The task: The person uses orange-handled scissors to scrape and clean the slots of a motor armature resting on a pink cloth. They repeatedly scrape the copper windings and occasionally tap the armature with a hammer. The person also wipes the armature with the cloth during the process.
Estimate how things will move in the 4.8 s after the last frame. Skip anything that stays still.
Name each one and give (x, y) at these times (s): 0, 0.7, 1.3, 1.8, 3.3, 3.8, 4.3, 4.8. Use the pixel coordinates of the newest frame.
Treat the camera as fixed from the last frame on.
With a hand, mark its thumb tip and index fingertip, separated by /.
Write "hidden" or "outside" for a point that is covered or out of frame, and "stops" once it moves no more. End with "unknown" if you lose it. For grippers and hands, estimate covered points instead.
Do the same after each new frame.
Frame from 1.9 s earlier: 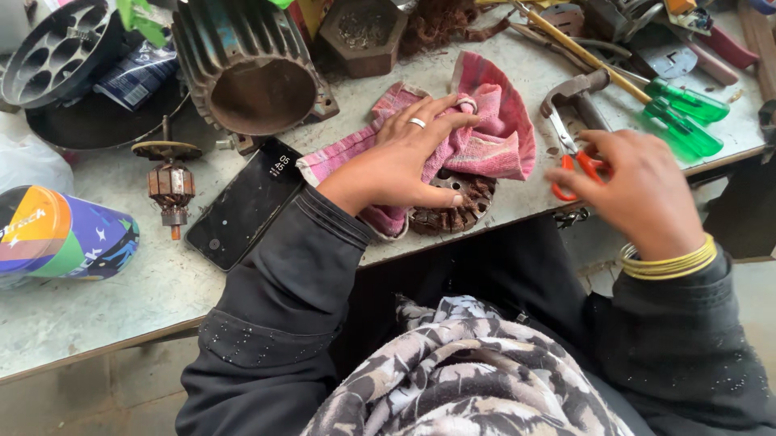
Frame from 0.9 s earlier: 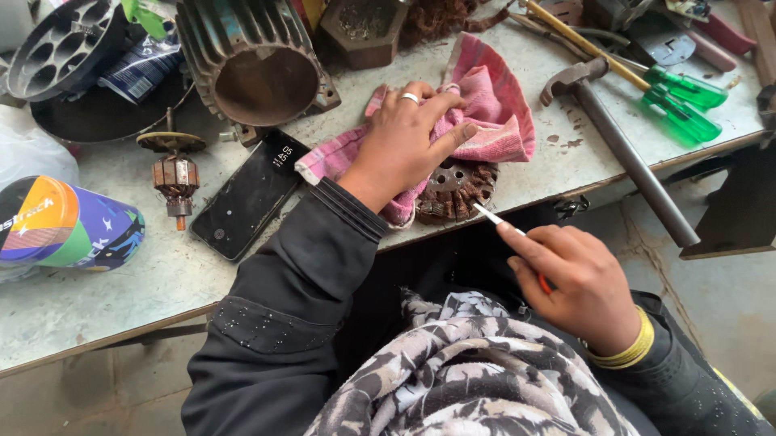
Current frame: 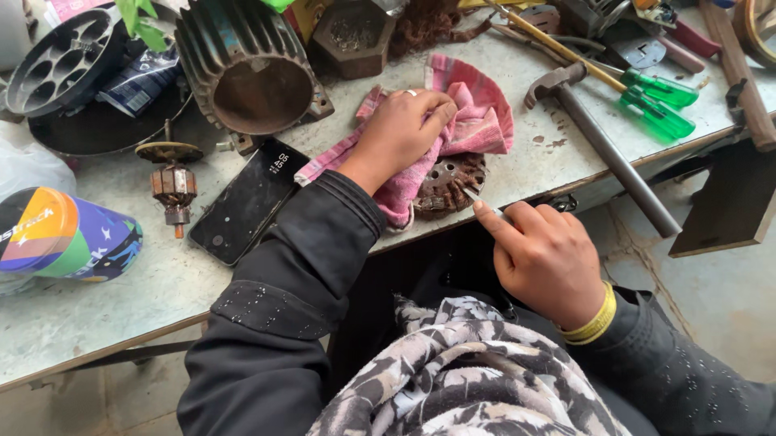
orange-handled scissors: (487, 207) (515, 215) (484, 197) (522, 211) (534, 212) (498, 194) (493, 188) (482, 189)
pink cloth: (430, 139) (432, 126) (434, 125) (438, 125) (432, 133) (435, 133) (433, 129) (434, 124)
right hand: (500, 239)/(476, 205) (511, 228)/(498, 198) (497, 225)/(475, 193) (517, 222)/(508, 192) (532, 224)/(517, 193) (525, 224)/(497, 192) (522, 218)/(494, 185) (511, 215)/(480, 188)

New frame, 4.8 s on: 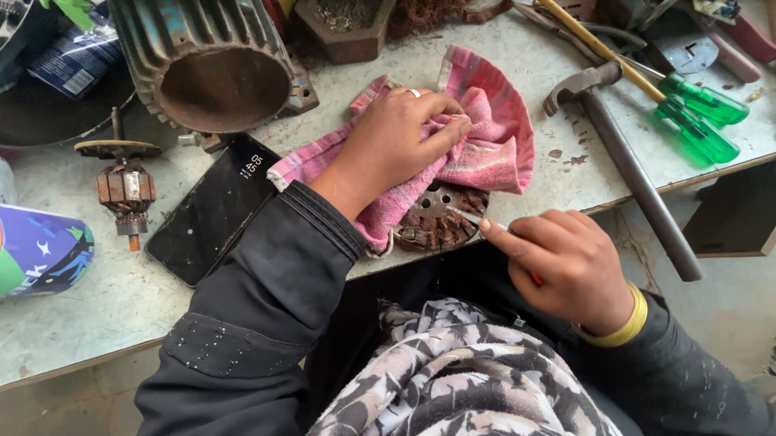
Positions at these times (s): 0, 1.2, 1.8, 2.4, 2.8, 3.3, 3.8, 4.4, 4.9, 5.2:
orange-handled scissors: (485, 225) (503, 260) (497, 253) (478, 234) (522, 266) (507, 252) (538, 253) (506, 253) (510, 253) (525, 258)
pink cloth: (434, 142) (430, 158) (431, 154) (434, 151) (431, 150) (434, 152) stops
left hand: (468, 126)/(457, 121) (467, 136)/(453, 132) (469, 135)/(454, 128) (469, 134)/(455, 126) (468, 134)/(454, 126) (470, 135)/(456, 127) (467, 131)/(455, 123) (476, 144)/(463, 135) (471, 138)/(460, 129) (461, 118)/(450, 112)
right hand: (516, 258)/(483, 227) (526, 293)/(499, 261) (523, 291)/(495, 258) (498, 266)/(477, 235) (514, 268)/(508, 239) (508, 269)/(497, 239) (527, 271)/(526, 231) (533, 290)/(508, 253) (536, 292)/(512, 253) (526, 271)/(502, 237)

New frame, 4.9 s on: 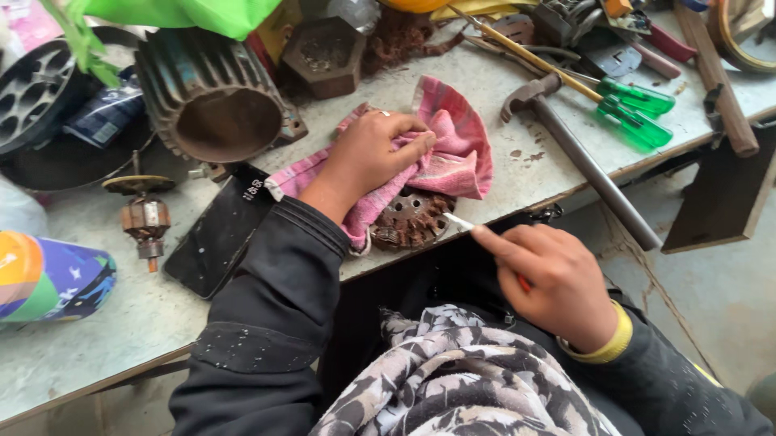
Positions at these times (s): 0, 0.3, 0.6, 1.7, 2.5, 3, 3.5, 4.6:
orange-handled scissors: (475, 230) (489, 234) (449, 212) (487, 262) (470, 236) (495, 225) (483, 225) (465, 230)
pink cloth: (409, 161) (408, 160) (405, 156) (379, 151) (378, 159) (372, 165) (383, 170) (384, 170)
round copper-wound motor armature: (413, 213) (413, 213) (413, 213) (408, 203) (427, 192) (426, 189) (434, 185) (434, 185)
left hand: (433, 141)/(425, 137) (423, 126)/(416, 124) (412, 108)/(403, 109) (332, 77)/(343, 85) (371, 117)/(369, 131) (348, 82)/(364, 95) (432, 135)/(414, 99) (429, 139)/(413, 116)
right hand: (502, 261)/(475, 229) (493, 247)/(468, 218) (481, 244)/(448, 214) (489, 268)/(471, 231) (490, 264)/(471, 235) (512, 254)/(492, 223) (501, 252)/(476, 222) (484, 266)/(460, 228)

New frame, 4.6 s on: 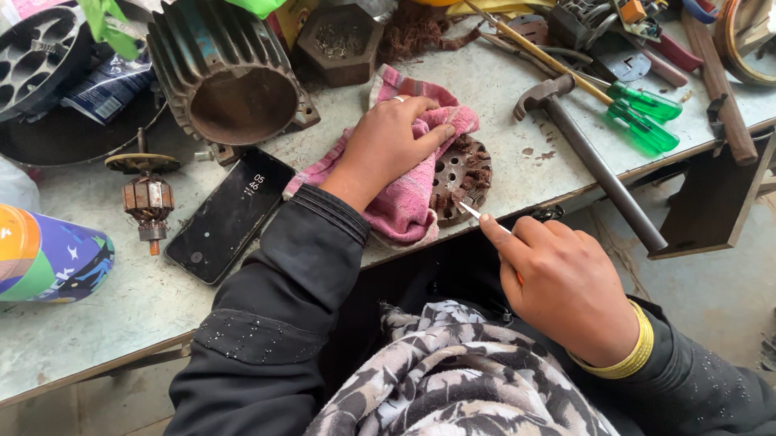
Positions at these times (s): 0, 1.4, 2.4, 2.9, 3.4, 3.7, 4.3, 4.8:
orange-handled scissors: (487, 222) (538, 195) (505, 237) (501, 225) (476, 209) (475, 207) (501, 237) (507, 243)
pink cloth: (400, 160) (391, 160) (394, 181) (390, 175) (399, 183) (397, 186) stops
round copper-wound motor armature: (452, 177) (453, 161) stops
left hand: (450, 130)/(432, 107) (379, 82)/(381, 59) (418, 205)/(430, 114) (413, 200)/(426, 117) (458, 125)/(450, 106) (448, 124)/(444, 107) (439, 124)/(440, 108) (439, 124)/(439, 109)
right hand: (505, 257)/(482, 219) (545, 224)/(532, 189) (519, 264)/(502, 225) (514, 255)/(496, 219) (493, 245)/(480, 208) (483, 235)/(477, 206) (519, 266)/(521, 229) (516, 279)/(517, 237)

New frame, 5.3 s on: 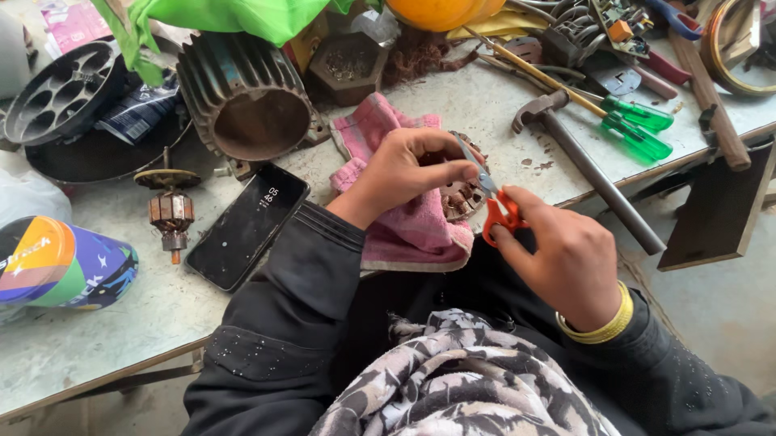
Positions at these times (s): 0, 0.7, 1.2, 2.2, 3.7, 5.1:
orange-handled scissors: (491, 194) (484, 225) (498, 250) (490, 233) (476, 236) (433, 248)
pink cloth: (398, 194) (398, 194) (397, 195) (399, 196) (391, 195) (408, 216)
left hand: (473, 171)/(479, 159) (468, 188)/(483, 182) (452, 141)/(444, 115) (447, 133)/(436, 125) (455, 141)/(432, 122) (441, 287)/(425, 244)
right hand: (498, 229)/(507, 188) (511, 262)/(484, 226) (494, 284)/(507, 252) (496, 266)/(498, 233) (473, 267)/(479, 247) (456, 307)/(436, 261)

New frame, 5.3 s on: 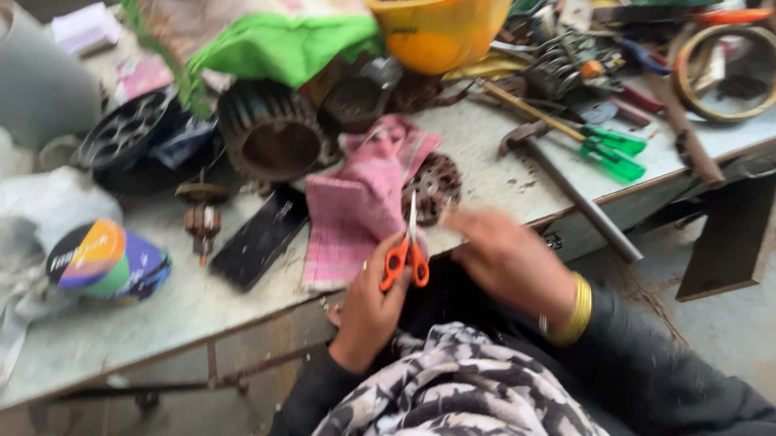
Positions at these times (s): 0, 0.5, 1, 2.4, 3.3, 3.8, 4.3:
orange-handled scissors: (409, 246) (377, 214) (384, 205) stops
round copper-wound motor armature: (429, 189) (433, 180) (443, 179) stops
claw hammer: (566, 184) (566, 184) (566, 184) (566, 184) (560, 175) (471, 204) (500, 191)
left hand: (408, 269)/(399, 234) (368, 224)/(362, 194) (383, 228)/(363, 192) (379, 227)/(374, 201) (377, 230)/(366, 202) (375, 231)/(371, 210) (387, 220)/(378, 209)
right hand: (460, 258)/(444, 219) (432, 216)/(432, 176) (435, 212)/(440, 169) (437, 212)/(441, 171) (560, 207)/(567, 168) (486, 232)/(478, 184) (513, 230)/(512, 179)

